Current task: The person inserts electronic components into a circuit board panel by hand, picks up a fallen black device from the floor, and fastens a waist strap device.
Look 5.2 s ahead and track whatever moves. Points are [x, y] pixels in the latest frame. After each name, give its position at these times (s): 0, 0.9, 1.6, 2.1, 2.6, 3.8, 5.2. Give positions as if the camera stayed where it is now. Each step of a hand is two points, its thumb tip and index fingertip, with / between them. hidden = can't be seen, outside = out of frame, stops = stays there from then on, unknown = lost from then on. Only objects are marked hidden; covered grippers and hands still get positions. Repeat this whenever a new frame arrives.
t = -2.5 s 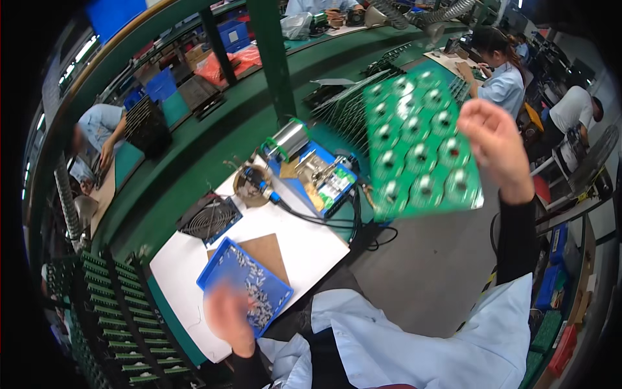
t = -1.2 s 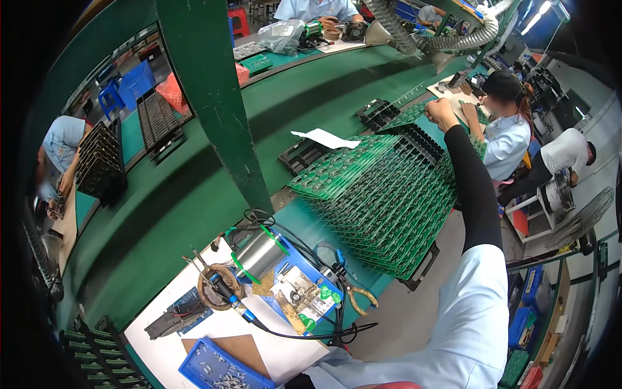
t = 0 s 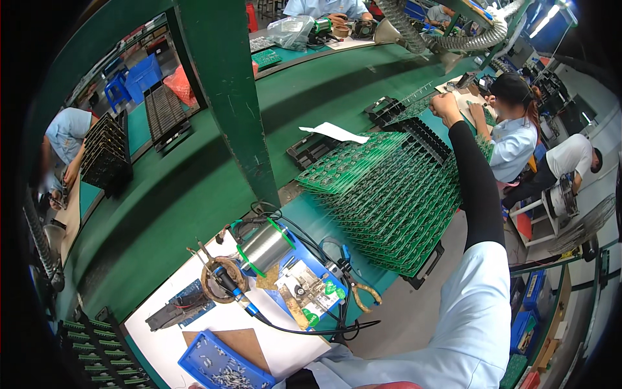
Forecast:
green circuit board panel: hidden hidden [468, 155] [457, 165] [491, 129] outside outside
left hand: [199, 388]/[200, 386] [200, 388]/[202, 386] [197, 384]/[198, 382] [198, 384]/[197, 381] [198, 383]/[196, 379] outside outside
right hand: [432, 98]/[431, 102] [425, 99]/[427, 102] [482, 123]/[485, 126] [467, 137]/[470, 134] [510, 129]/[515, 123] outside [215, 363]/[208, 359]

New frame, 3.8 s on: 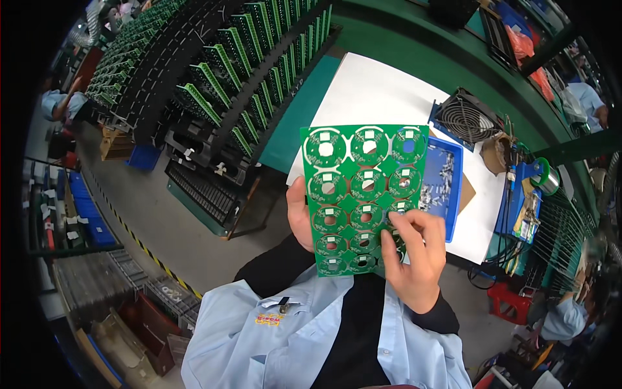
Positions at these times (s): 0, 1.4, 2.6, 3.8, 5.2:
green circuit board panel: [365, 202] [347, 204] [378, 218] [381, 223] [345, 214]
left hand: [290, 176]/[348, 156] [312, 160]/[330, 154] [364, 183]/[377, 174] [372, 191]/[384, 179] [324, 177]/[339, 168]
right hand: [383, 236]/[394, 213] [421, 170]/[421, 160] [429, 165]/[428, 161] [429, 173]/[428, 166] [416, 168]/[419, 166]

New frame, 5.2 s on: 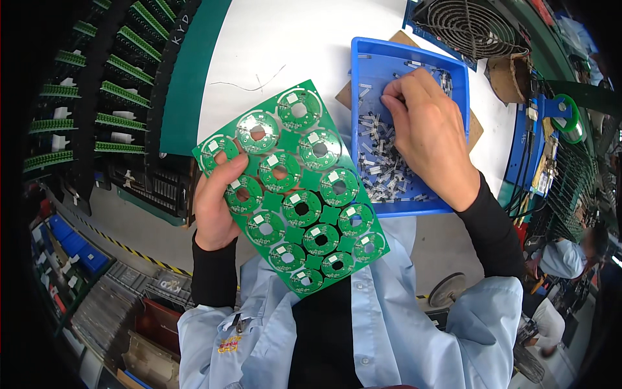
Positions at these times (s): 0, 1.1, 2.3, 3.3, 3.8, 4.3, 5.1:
green circuit board panel: [294, 191] [323, 208] [331, 210] [296, 197] [296, 194] [298, 194] [308, 204]
small silver electronic component: [384, 97] [407, 145] [390, 143] hidden hidden hidden hidden
small silver electronic component: hidden hidden hidden hidden hidden [389, 102] [435, 129]
left hand: [239, 155]/[264, 129] [259, 167]/[295, 128] [272, 174]/[307, 128] [221, 158]/[250, 134] [222, 162]/[249, 135] [225, 163]/[254, 134] [237, 167]/[270, 137]
right hand: [392, 102]/[398, 99] [416, 145]/[411, 128] [401, 145]/[405, 135] [412, 104]/[412, 96] [416, 103]/[414, 95] [401, 108]/[400, 101] [445, 134]/[437, 115]

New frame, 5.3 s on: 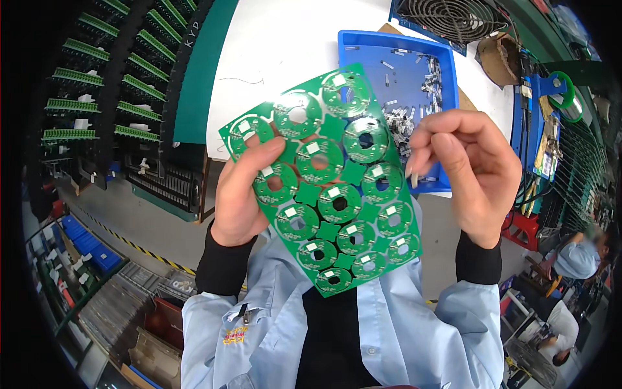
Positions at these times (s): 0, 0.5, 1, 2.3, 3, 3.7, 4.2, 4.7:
green circuit board panel: [332, 185] [350, 180] [349, 181] [346, 181] [318, 148] [275, 150] [288, 146] [307, 137]
small silver electronic component: [428, 139] [417, 153] [414, 151] [415, 154] hidden hidden hidden hidden
small silver electronic component: hidden hidden hidden hidden hidden [386, 103] [410, 90] [384, 141]
left hand: [268, 141]/[299, 117] [283, 126]/[323, 107] [280, 124]/[323, 103] [269, 114]/[324, 98] [286, 161]/[307, 122] [243, 164]/[259, 137] [255, 161]/[278, 125] [272, 147]/[296, 119]
right hand: [439, 134]/[429, 119] [428, 151]/[428, 145] [423, 150]/[424, 144] [420, 163]/[422, 150] [389, 112]/[387, 114] [401, 106]/[398, 100] [419, 100]/[416, 86] [391, 139]/[394, 132]

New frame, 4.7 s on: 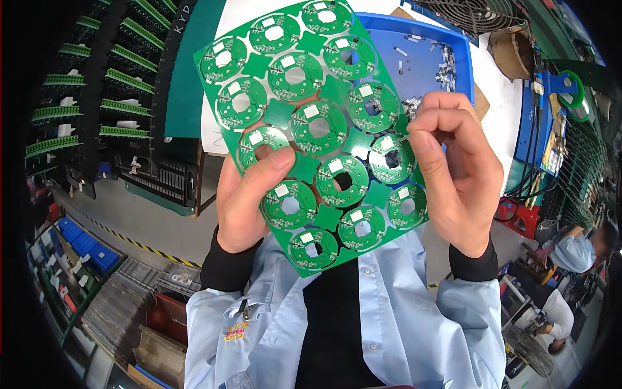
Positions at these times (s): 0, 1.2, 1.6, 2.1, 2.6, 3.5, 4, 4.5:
green circuit board panel: [319, 131] [296, 132] [248, 131] [266, 143] [262, 136] [258, 131] [305, 131] [318, 123]
small silver electronic component: hidden hidden hidden hidden [426, 116] [521, 139] [468, 151] [414, 155]
left hand: [281, 145]/[304, 110] [271, 158]/[283, 118] [223, 156]/[236, 123] [234, 164]/[244, 132] [229, 158]/[240, 125] [221, 151]/[228, 122] [270, 154]/[281, 108] [281, 142]/[294, 100]
right hand: [410, 135]/[414, 128] [392, 169]/[393, 144] [445, 114]/[443, 108] [428, 116]/[428, 110] [428, 128]/[434, 122] [525, 145]/[524, 129] [481, 149]/[477, 138] [428, 157]/[430, 147]

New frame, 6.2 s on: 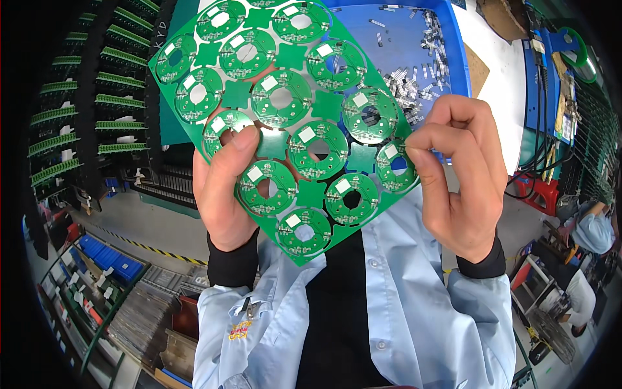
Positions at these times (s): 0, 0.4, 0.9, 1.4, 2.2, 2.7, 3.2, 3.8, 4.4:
green circuit board panel: [282, 103] [279, 100] [243, 112] [248, 117] [272, 103] [274, 108] [274, 107] [239, 125] [245, 129]
small silver electronic component: hidden hidden hidden [378, 40] [339, 111] [340, 116] [334, 118] hidden hidden
left hand: [232, 132]/[252, 96] [221, 122]/[247, 92] [208, 153]/[217, 107] [216, 153]/[224, 116] [256, 135]/[264, 85] [268, 143]/[277, 86] [274, 142]/[281, 89] [211, 163]/[218, 117] [218, 167]/[220, 129]
right hand: [417, 143]/[422, 137] [421, 148]/[414, 129] [422, 72]/[419, 65] [389, 44]/[385, 29] [357, 109]/[355, 95] [355, 108]/[354, 97] [357, 115]/[345, 101] [415, 36]/[403, 25] [347, 36]/[348, 29]

